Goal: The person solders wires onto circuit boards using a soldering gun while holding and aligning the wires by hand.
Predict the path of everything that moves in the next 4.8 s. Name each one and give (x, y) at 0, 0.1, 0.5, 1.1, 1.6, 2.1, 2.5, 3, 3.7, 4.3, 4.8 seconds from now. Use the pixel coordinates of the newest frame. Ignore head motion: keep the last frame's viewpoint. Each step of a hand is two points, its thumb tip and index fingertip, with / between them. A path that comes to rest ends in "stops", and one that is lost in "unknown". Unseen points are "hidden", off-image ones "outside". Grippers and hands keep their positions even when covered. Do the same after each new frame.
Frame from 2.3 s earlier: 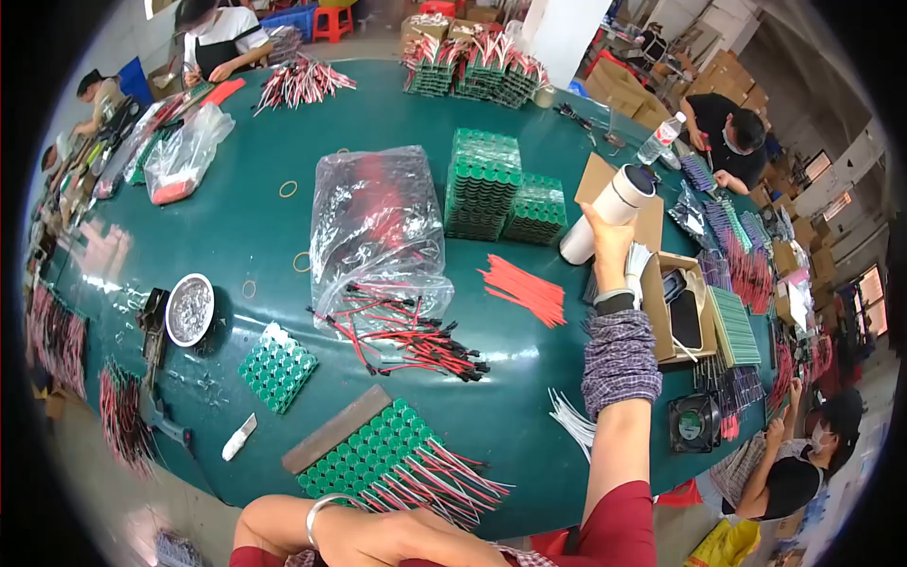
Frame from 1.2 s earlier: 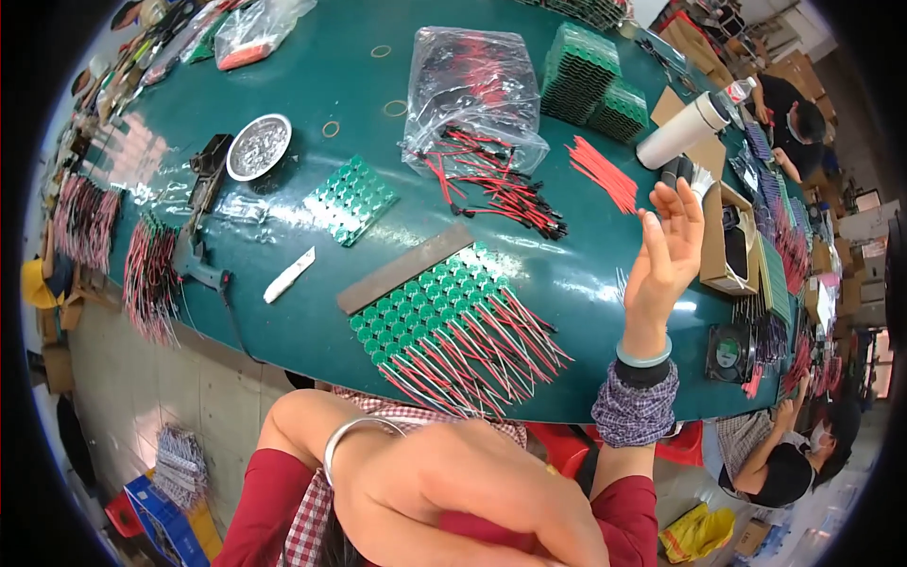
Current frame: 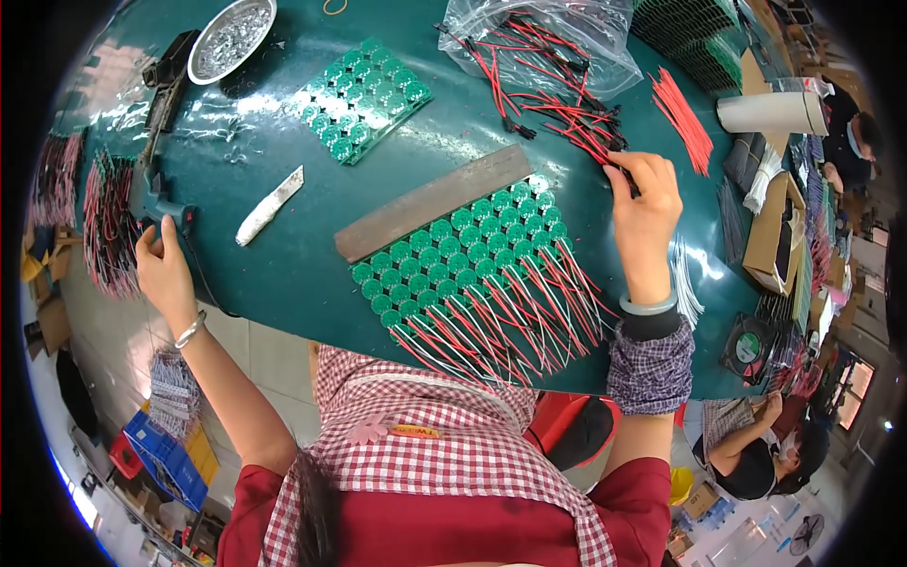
dark green soldering gun: (159, 203) (159, 203) (148, 207) (170, 281) (438, 285) (454, 291) (459, 293) (443, 295) (456, 297) (411, 287) (407, 282)
red and black connector wire: (609, 167) (616, 174) (595, 221) (597, 215) (566, 241) (562, 244) (562, 245) (561, 245) (561, 244) (579, 258) (579, 258)
left hand: (163, 216)/(153, 227) (168, 201)/(161, 224) (154, 200)/(158, 217) (172, 309)/(194, 254) (439, 351)/(432, 313) (450, 335)/(445, 305) (452, 335)/(443, 311) (444, 338)/(438, 316) (444, 339)/(441, 318) (416, 344)/(408, 295) (418, 332)/(401, 282)
right hand: (611, 167)/(613, 157) (623, 182)/(633, 174) (606, 248)/(620, 236) (590, 222)/(597, 216) (564, 252)/(565, 234) (562, 255)/(561, 238) (563, 255)/(561, 239) (559, 255)/(562, 236) (560, 256)/(561, 237) (602, 237)/(604, 223) (606, 171)/(609, 162)

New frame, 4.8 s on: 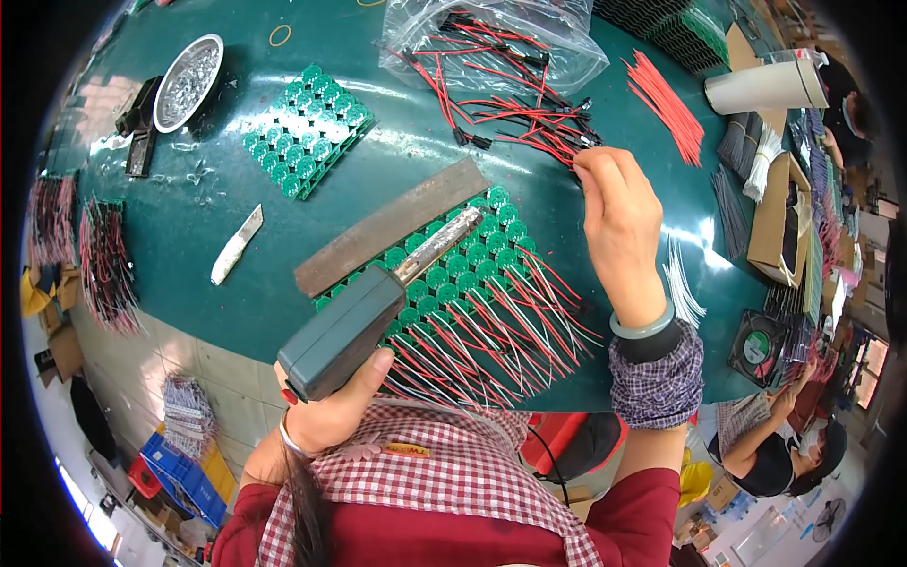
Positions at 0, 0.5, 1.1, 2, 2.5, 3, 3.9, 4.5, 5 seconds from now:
dark green soldering gun: (360, 316) (368, 319) (383, 331) (390, 340) (395, 338) (384, 344) (359, 336) (375, 346) (384, 350)
red and black connector wire: (580, 167) (609, 174) (514, 262) (510, 265) (511, 263) (514, 267) (519, 274) hidden hidden
red and black connector wire: hidden (585, 211) (585, 211) (585, 211) (585, 211) (585, 211) (528, 247) (492, 276) (491, 275)
left hand: (385, 361)/(365, 312) (392, 356)/(380, 329) (398, 368)/(388, 345) (399, 376)/(394, 359) (400, 377)/(394, 356) (398, 383)/(391, 361) (379, 372)/(368, 344) (386, 383)/(378, 362) (389, 383)/(380, 365)
right hand: (580, 172)/(581, 163) (617, 192)/(620, 180) (527, 271)/(521, 259) stops

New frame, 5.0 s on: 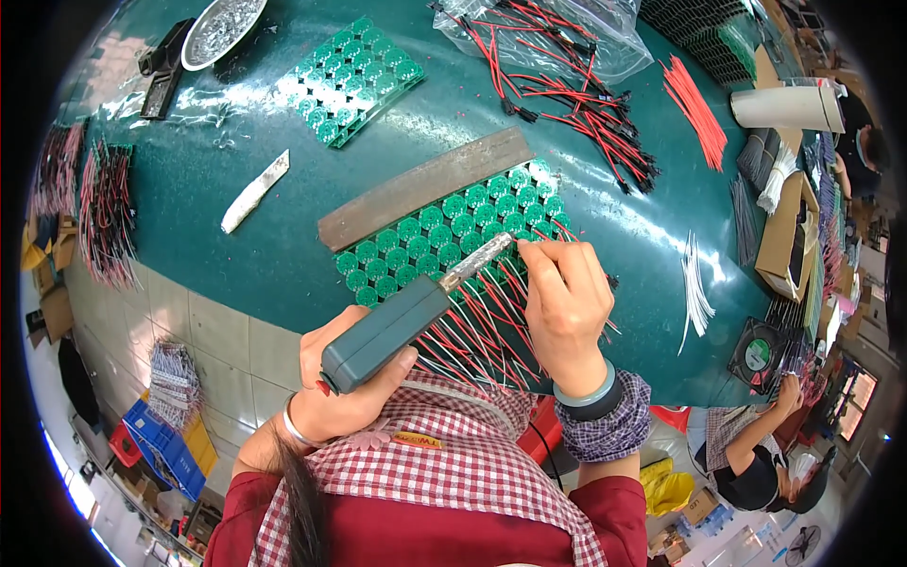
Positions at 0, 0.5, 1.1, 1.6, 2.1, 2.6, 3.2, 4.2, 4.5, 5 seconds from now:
dark green soldering gun: (404, 316) (397, 318) (396, 321) (402, 318) (391, 324) (381, 309) (371, 308) (390, 332) (379, 334) (386, 337)
red and black connector wire: (523, 247) (522, 247) (521, 247) (522, 247) (521, 246) (561, 256) hidden hidden hidden hidden
red and black connector wire: hidden hidden hidden hidden hidden (603, 148) (583, 190) (525, 240) (508, 255) (506, 255)
left hand: (405, 352)/(398, 332) (402, 354)/(394, 333) (402, 355)/(396, 334) (405, 355)/(398, 332) (399, 360)/(393, 338) (395, 349)/(389, 320) (382, 347)/(376, 319) (390, 366)/(380, 346) stops
right hand: (538, 261)/(528, 244) (535, 261)/(528, 243) (530, 264)/(529, 244) (535, 261)/(528, 245) (534, 259)/(529, 245) (608, 165)/(611, 160) (590, 203)/(591, 190) unknown

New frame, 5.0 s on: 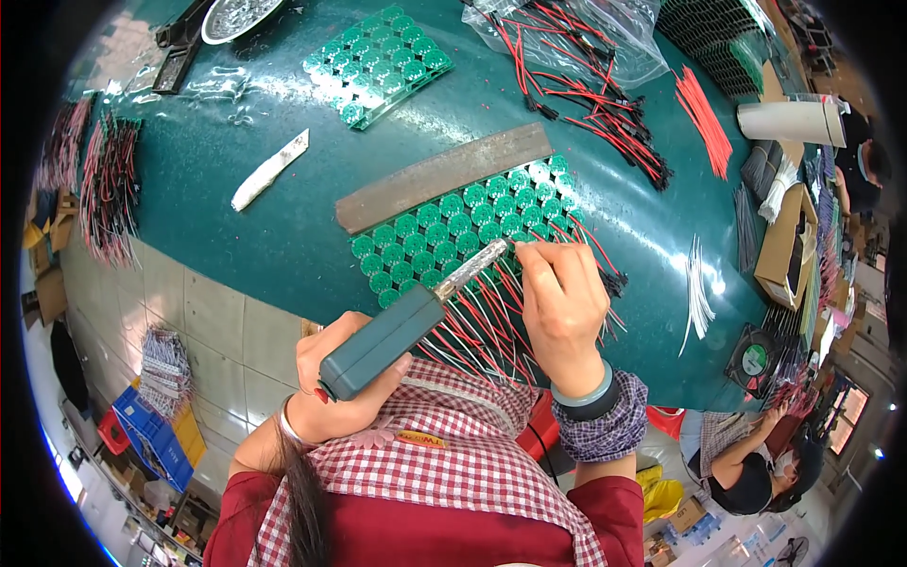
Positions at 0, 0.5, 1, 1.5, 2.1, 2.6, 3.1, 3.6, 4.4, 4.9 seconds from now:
dark green soldering gun: (398, 325) (383, 319) (382, 305) (367, 309) (380, 327) (384, 331) (389, 334) (379, 334) (369, 329) (362, 317)
red and black connector wire: (519, 249) (519, 246) (549, 259) hidden hidden hidden hidden hidden hidden hidden
red and black connector wire: hidden hidden (577, 121) (531, 221) (502, 254) (501, 254) (502, 255) (501, 253) (503, 252) (531, 269)
left hand: (399, 360)/(390, 334) (395, 359)/(389, 329) (392, 344)/(387, 316) (379, 347)/(371, 319) (384, 361)/(378, 335) (384, 367)/(372, 346) (386, 365)/(375, 343) (383, 366)/(373, 345) (381, 366)/(374, 337) (373, 353)/(368, 325)
right hand: (531, 263)/(526, 248) (539, 261)/(533, 244) (582, 127)/(588, 115) (550, 236)/(541, 220) (510, 268)/(507, 253) (512, 272)/(506, 252) (513, 271)/(507, 250) (513, 272)/(507, 249) (517, 275)/(510, 251) (623, 140)/(629, 137)

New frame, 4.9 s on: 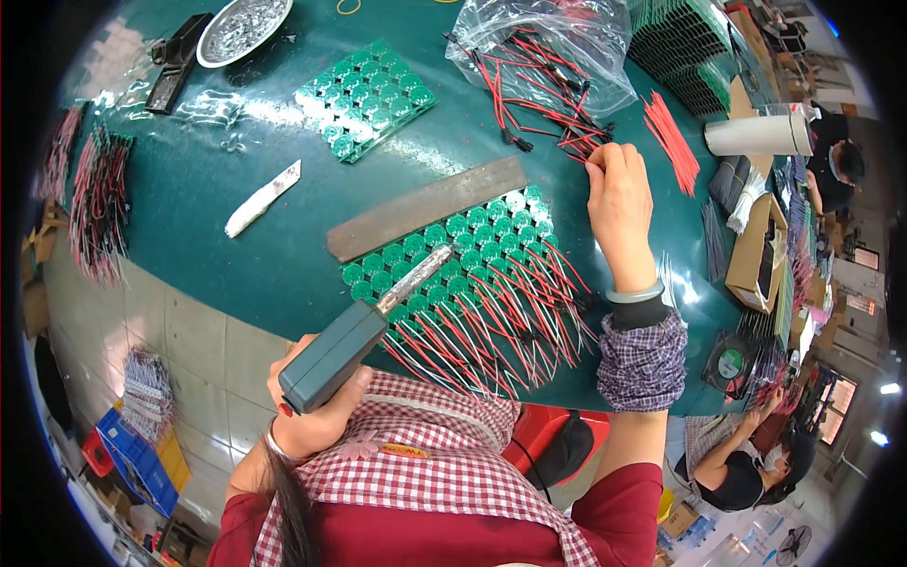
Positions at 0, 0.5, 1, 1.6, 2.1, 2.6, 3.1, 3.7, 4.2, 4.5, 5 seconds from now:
dark green soldering gun: (350, 340) (346, 343) (349, 356) (357, 361) (356, 365) (344, 366) (342, 348) (340, 339) (331, 343) stops
red and black connector wire: (585, 160) (542, 228) (466, 283) (465, 284) (465, 285) (466, 283) (496, 294) hidden hidden hidden hidden
red and black connector wire: hidden hidden hidden hidden hidden hidden hidden (570, 150) (607, 165) (596, 206) (587, 188)
left hand: (362, 375)/(356, 348) (359, 377)/(352, 348) (357, 390)/(347, 363) (360, 391)/(348, 370) (357, 393)/(347, 374) (357, 394)/(347, 367) (352, 380)/(346, 355) (350, 373)/(341, 352) (346, 375)/(337, 350) stops
right hand: (591, 164)/(598, 162) (547, 238)/(548, 230) (474, 296)/(471, 284) (475, 300)/(470, 283) (475, 305)/(467, 284) (474, 307)/(471, 285) (586, 164)/(589, 158) (574, 164)/(578, 156) (613, 167)/(615, 163) (603, 202)/(605, 189) (587, 195)/(595, 191)

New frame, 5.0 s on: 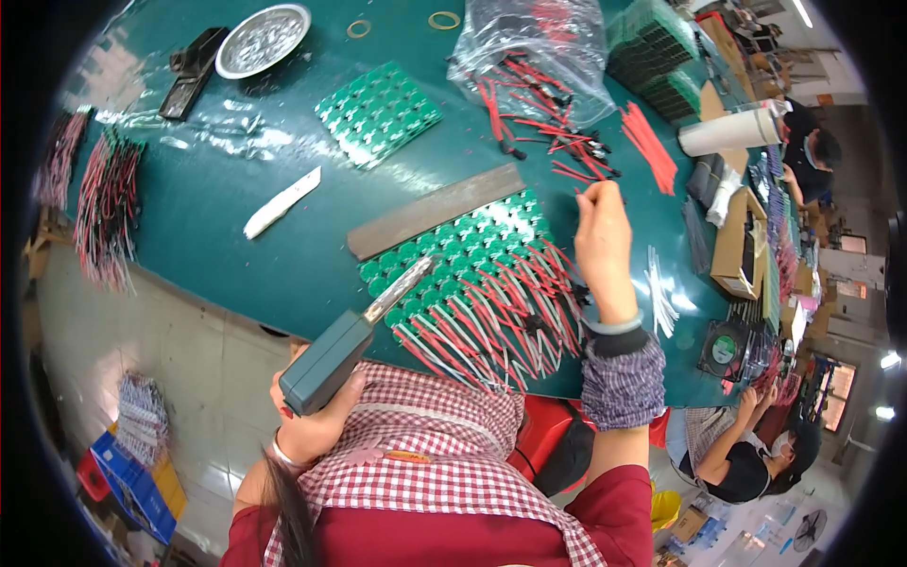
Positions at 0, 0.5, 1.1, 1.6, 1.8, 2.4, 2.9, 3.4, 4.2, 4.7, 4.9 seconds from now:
dark green soldering gun: (342, 347) (344, 358) (358, 368) (350, 372) (352, 372) (342, 374) (338, 362) (332, 361) (335, 376) stops
red and black connector wire: (578, 194) (457, 291) (457, 294) (457, 293) (456, 292) (458, 290) (472, 314) hidden hidden hidden hidden
red and black connector wire: hidden (567, 180) (567, 180) (567, 180) (567, 180) (567, 180) (567, 180) (561, 170) (410, 316) stops
left hand: (357, 379)/(348, 356) (355, 390)/(348, 367) (362, 398)/(350, 372) (357, 401)/(348, 378) (359, 400)/(348, 377) (357, 400)/(347, 375) (351, 392)/(343, 371) (348, 389)/(339, 364) (344, 405)/(333, 375) (349, 406)/(334, 388) (348, 408)/(334, 391)
right hand: (579, 200)/(586, 196) (466, 304)/(463, 292) (466, 307)/(462, 293) (467, 310)/(462, 292) (466, 307)/(463, 292) (470, 306)/(464, 291) (574, 188)/(579, 180) (581, 177)/(584, 174) (450, 314)/(444, 301) stops

